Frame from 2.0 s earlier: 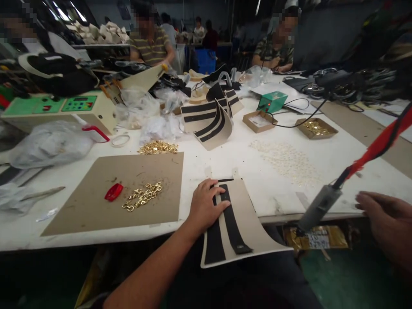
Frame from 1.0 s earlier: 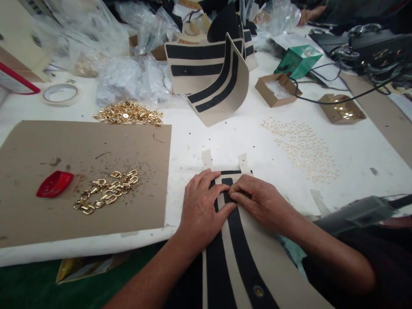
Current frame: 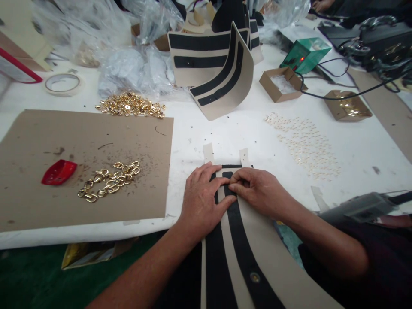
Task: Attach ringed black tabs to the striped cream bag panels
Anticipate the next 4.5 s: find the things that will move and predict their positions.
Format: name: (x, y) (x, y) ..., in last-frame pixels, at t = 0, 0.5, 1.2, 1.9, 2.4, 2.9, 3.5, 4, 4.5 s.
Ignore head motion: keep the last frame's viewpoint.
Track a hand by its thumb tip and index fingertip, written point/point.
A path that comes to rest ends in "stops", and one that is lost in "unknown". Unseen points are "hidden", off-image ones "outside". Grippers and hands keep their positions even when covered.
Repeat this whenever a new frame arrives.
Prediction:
striped cream bag panel: (246, 249) (240, 235) (240, 228) (249, 250) (249, 249) (226, 205) (232, 194) (238, 217) (268, 191)
grey hanging electric screwdriver: (362, 209) (362, 209) outside (297, 162) (294, 163) (257, 176) (375, 187) (332, 207) (333, 213)
left hand: (231, 195)/(229, 182) (231, 195)/(230, 184) (230, 196)/(229, 184) (233, 198)/(230, 185) (234, 198)/(231, 185) (224, 198)/(226, 178) (217, 199)/(220, 184) (181, 250)/(215, 241) (257, 216)/(234, 177)
right hand: (233, 187)/(235, 190) (328, 226)/(328, 223) (348, 207)/(338, 179) (240, 174)/(244, 184) (237, 185)/(247, 190) (217, 188)/(226, 188) (356, 183)/(305, 166) (325, 220)/(316, 197) (348, 232)/(347, 205)

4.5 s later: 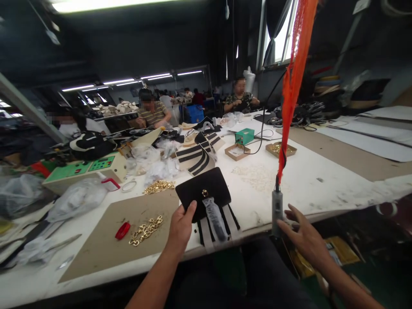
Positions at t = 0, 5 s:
striped cream bag panel: (202, 162) (197, 286)
left hand: (196, 201)/(197, 197) (168, 269)/(186, 253)
right hand: (281, 219)/(288, 206) (190, 245)/(194, 252)

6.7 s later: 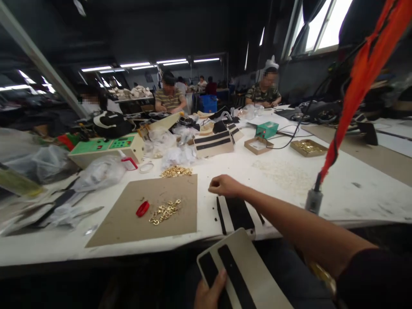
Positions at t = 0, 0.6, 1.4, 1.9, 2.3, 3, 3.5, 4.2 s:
striped cream bag panel: hidden (263, 279) (267, 283) (270, 285) (263, 279) (258, 272) (262, 275) (266, 294)
right hand: (211, 192)/(212, 194) (239, 211)/(236, 210) (237, 211)/(235, 212) (238, 209)/(239, 210) (239, 209)/(239, 210) (239, 208)/(236, 207) (238, 208)/(237, 207) (246, 202)/(242, 200)

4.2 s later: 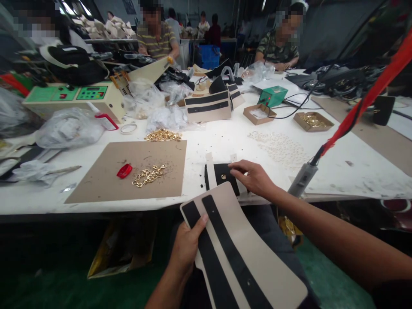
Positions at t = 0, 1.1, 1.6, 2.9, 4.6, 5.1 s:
striped cream bag panel: (237, 251) (231, 188) (234, 198) (238, 203) (225, 184) (229, 188)
left hand: (209, 214)/(209, 212) (222, 177)/(222, 178) (219, 175)/(217, 175) (218, 177)/(207, 161) (226, 176)/(225, 171) (226, 181)/(224, 174)
right hand: (232, 172)/(228, 169) (230, 175)/(234, 179) (228, 172)/(231, 175) (228, 173)/(230, 176) unknown

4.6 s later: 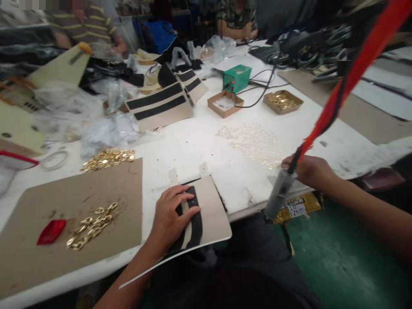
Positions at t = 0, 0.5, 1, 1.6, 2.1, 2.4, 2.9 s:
striped cream bag panel: (193, 219) (199, 222) (203, 231) (201, 236) (198, 229) (203, 236) (202, 244)

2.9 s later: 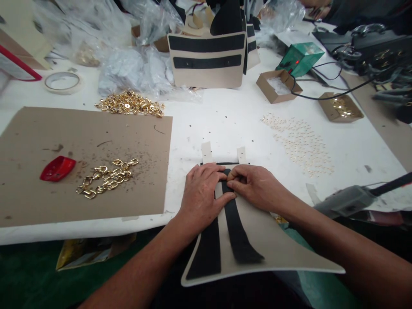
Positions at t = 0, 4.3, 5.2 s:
striped cream bag panel: (241, 232) outside (188, 272)
left hand: (232, 194)/(228, 181) outside/(160, 287) (163, 276)/(175, 249)
right hand: (232, 183)/(232, 186) (276, 217)/(273, 197) (161, 158)/(159, 158)

